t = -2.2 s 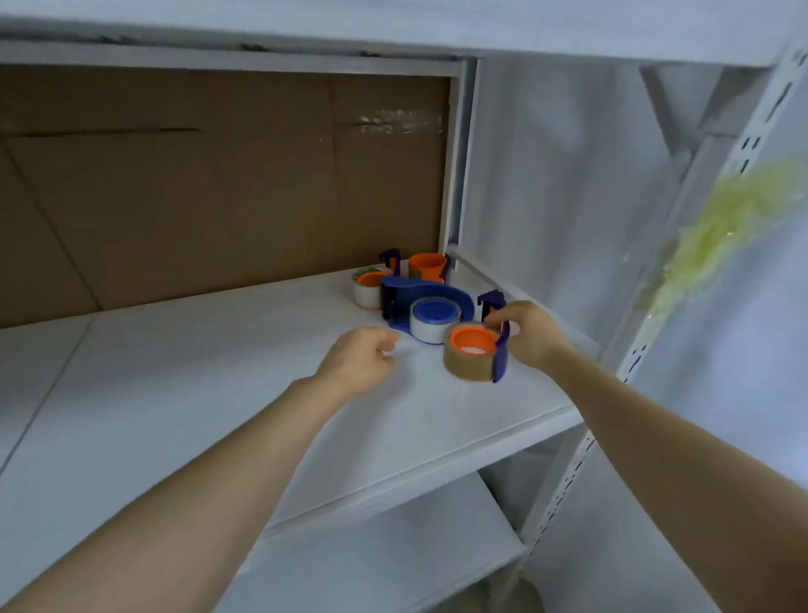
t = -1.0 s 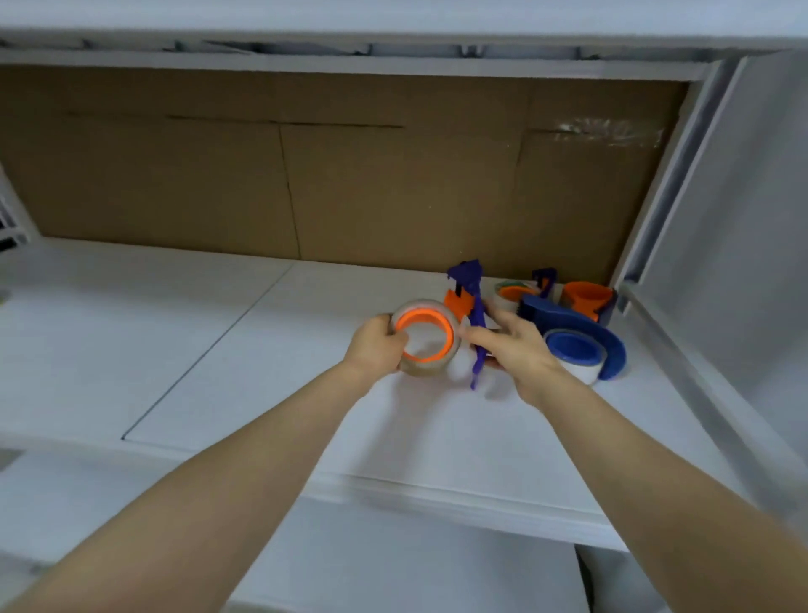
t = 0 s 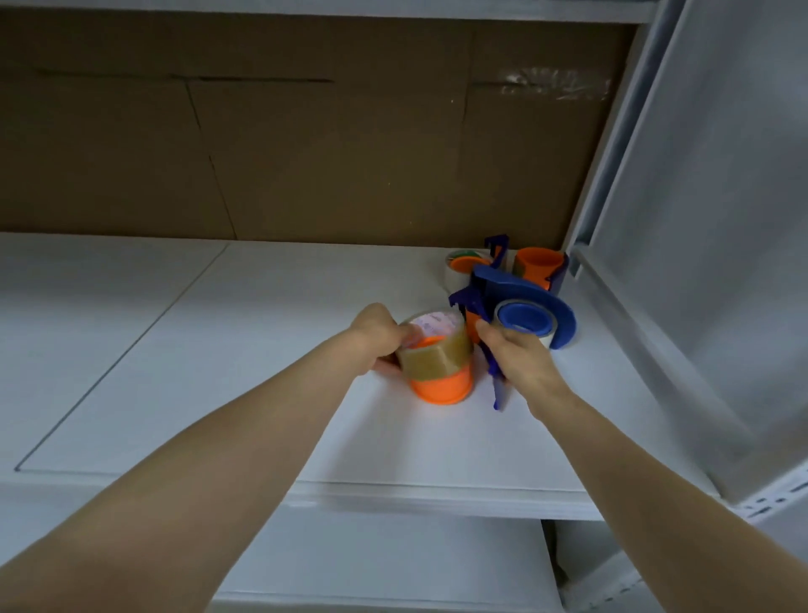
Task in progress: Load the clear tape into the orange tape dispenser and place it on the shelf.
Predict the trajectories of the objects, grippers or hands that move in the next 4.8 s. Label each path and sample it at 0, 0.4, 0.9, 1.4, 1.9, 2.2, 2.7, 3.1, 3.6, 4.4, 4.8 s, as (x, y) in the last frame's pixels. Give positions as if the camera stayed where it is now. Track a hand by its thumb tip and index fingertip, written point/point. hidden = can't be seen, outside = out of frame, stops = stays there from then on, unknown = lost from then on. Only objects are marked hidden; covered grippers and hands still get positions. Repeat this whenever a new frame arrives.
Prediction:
brown tape roll: (433, 345) (375, 312) (50, 322) outside outside outside outside outside hidden hidden hidden
yellowish clear tape roll with green label: hidden hidden outside outside outside outside outside outside (303, 511) (415, 325) (432, 311)
left hand: (419, 329)/(405, 344) (340, 317)/(345, 320) outside outside outside outside outside outside (311, 440)/(324, 464) (390, 276)/(393, 279) (386, 251)/(386, 260)
right hand: (479, 318)/(483, 343) (454, 307)/(459, 283) (3, 360)/(37, 349) outside outside outside outside outside (313, 529)/(321, 482) (423, 319)/(414, 297) (445, 293)/(433, 279)

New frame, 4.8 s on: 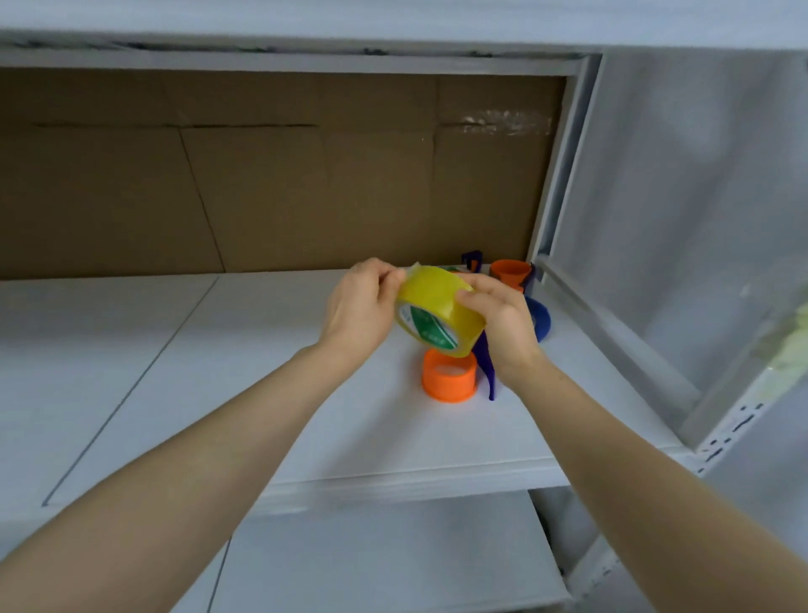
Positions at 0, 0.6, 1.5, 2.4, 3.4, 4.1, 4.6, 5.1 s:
orange and navy tape dispenser: (456, 375) (456, 375) (472, 367) (462, 332) (430, 402) stops
yellowish clear tape roll with green label: (439, 311) (440, 320) (463, 363) (446, 356) (425, 364) stops
left hand: (396, 264)/(393, 273) (425, 316)/(424, 307) (465, 329)/(438, 356) (444, 309)/(453, 335) (419, 346)/(426, 345) (423, 349)/(431, 343) (419, 352)/(428, 343) (423, 362)/(438, 343)
right hand: (450, 294)/(439, 284) (482, 281)/(454, 284) (512, 351)/(499, 331) (467, 362)/(471, 349) (433, 383)/(431, 371) (452, 330)/(438, 357) (441, 363)/(435, 364) (454, 332)/(450, 316)

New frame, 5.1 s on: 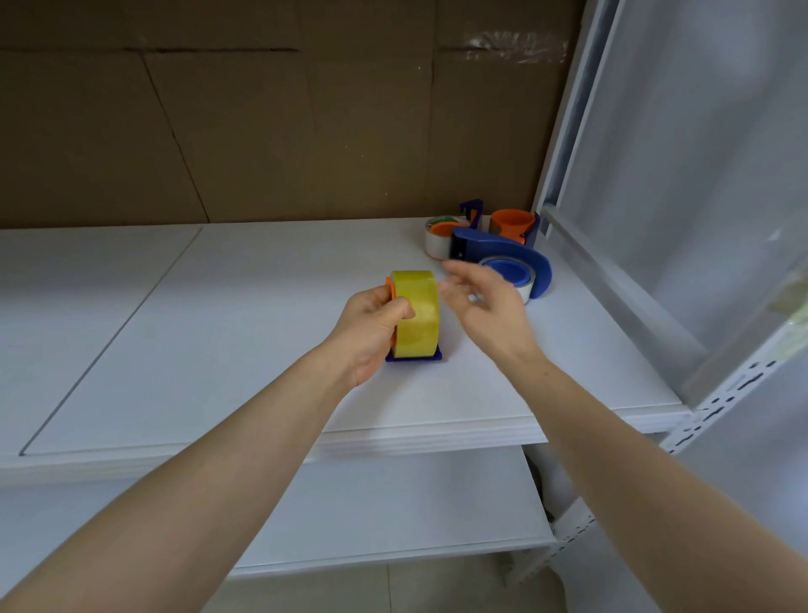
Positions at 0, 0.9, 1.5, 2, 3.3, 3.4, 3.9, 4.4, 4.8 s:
orange and navy tape dispenser: (413, 354) (436, 342) (438, 340) (440, 333) (442, 346) (444, 344) (429, 340) (420, 340) (415, 340)
yellowish clear tape roll with green label: (415, 313) (415, 333) (405, 341) (409, 337) (412, 344) (412, 345) (394, 348) (388, 350) (380, 354)
left hand: (410, 314)/(427, 295) (440, 337)/(427, 313) (422, 344)/(406, 319) (420, 323)/(419, 319) (411, 289)/(410, 309) (410, 287)/(410, 312) (389, 298)/(399, 316) (374, 298)/(380, 317) (353, 302)/(365, 324)
right hand: (444, 282)/(441, 266) (459, 288)/(448, 289) (465, 274)/(456, 274) (450, 275)/(457, 281) (454, 303)/(460, 312) (455, 305)/(462, 314) (469, 279)/(471, 287) (475, 285)/(474, 287) (445, 319)/(434, 317)

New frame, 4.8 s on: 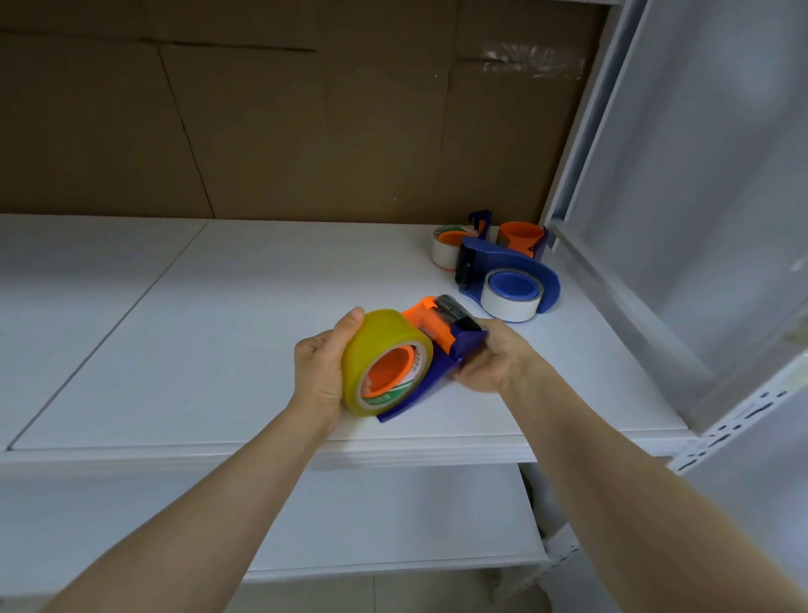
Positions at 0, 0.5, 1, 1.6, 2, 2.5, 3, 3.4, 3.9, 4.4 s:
orange and navy tape dispenser: (422, 350) (421, 353) (423, 352) (379, 264) (409, 250) (403, 254) stops
yellowish clear tape roll with green label: (386, 363) (388, 362) (394, 359) (391, 287) (408, 279) (400, 280) stops
blue tape dispenser: (508, 274) (508, 274) (508, 274) (508, 274) (508, 274) (498, 271) (482, 316) (475, 332) (469, 328) (490, 334)
white tape roll: (511, 296) (511, 296) (511, 296) (511, 296) (511, 296) (506, 290) (508, 314) (494, 325) (512, 321) (561, 292)
left hand: (361, 308)/(373, 332) (366, 307)/(376, 329) (370, 298)/(379, 329) (407, 286)/(396, 285) (411, 303)/(411, 276) (449, 317)/(445, 278) (519, 326)/(484, 300) (482, 337)/(486, 334) (476, 319)/(466, 299) (502, 320)/(494, 300)
right hand: (452, 330)/(440, 327) (446, 292)/(446, 304) (454, 308)/(446, 314) (499, 292)/(484, 287) (568, 291)/(558, 272) (494, 313)/(510, 281) (501, 293)/(490, 314) (476, 319)/(491, 318) (505, 308)/(509, 311) (536, 286)/(565, 271)

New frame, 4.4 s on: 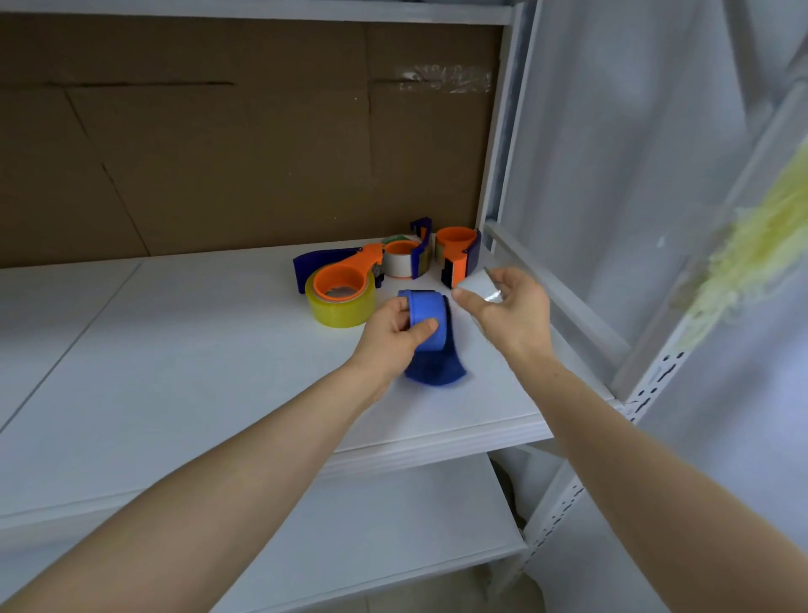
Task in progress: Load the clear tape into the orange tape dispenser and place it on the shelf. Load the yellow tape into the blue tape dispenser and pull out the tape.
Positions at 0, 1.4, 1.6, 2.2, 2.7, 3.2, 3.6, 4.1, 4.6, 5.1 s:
blue tape dispenser: (431, 336) (432, 320) stops
white tape roll: (478, 289) (498, 269) (417, 262) outside outside outside outside outside outside hidden
yellow tape roll with patterned core: hidden hidden hidden outside outside outside outside outside outside (166, 449)
left hand: (433, 322)/(425, 304) (441, 280)/(444, 268) (419, 245)/(407, 257) outside outside outside outside outside outside (91, 439)/(154, 436)
right hand: (457, 286)/(485, 269) (502, 285)/(501, 258) (428, 296)/(415, 273) outside outside outside outside outside outside (105, 486)/(130, 470)

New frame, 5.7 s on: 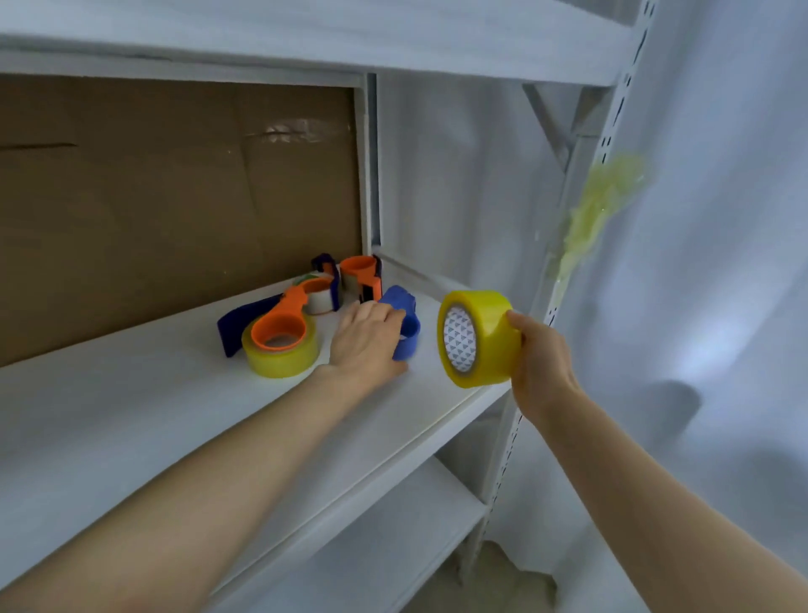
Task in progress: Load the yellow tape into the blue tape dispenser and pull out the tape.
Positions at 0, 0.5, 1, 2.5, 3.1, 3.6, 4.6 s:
blue tape dispenser: (401, 321) (366, 325) (348, 353) (379, 386) stops
yellow tape roll with patterned core: (477, 337) (433, 301) (373, 307) (358, 361) (363, 360) (353, 364) (353, 360)
left hand: (406, 350)/(402, 305) (362, 296)/(366, 298) (345, 336)/(342, 324) (399, 353)/(367, 338) (384, 345)/(379, 333) (363, 337)/(373, 337) (360, 333)/(373, 334)
right hand: (502, 314)/(503, 318) (458, 280)/(454, 282) (400, 296)/(382, 287) (382, 347)/(371, 324) (359, 321)/(347, 309) (364, 305)/(346, 310) (366, 347)/(351, 338)

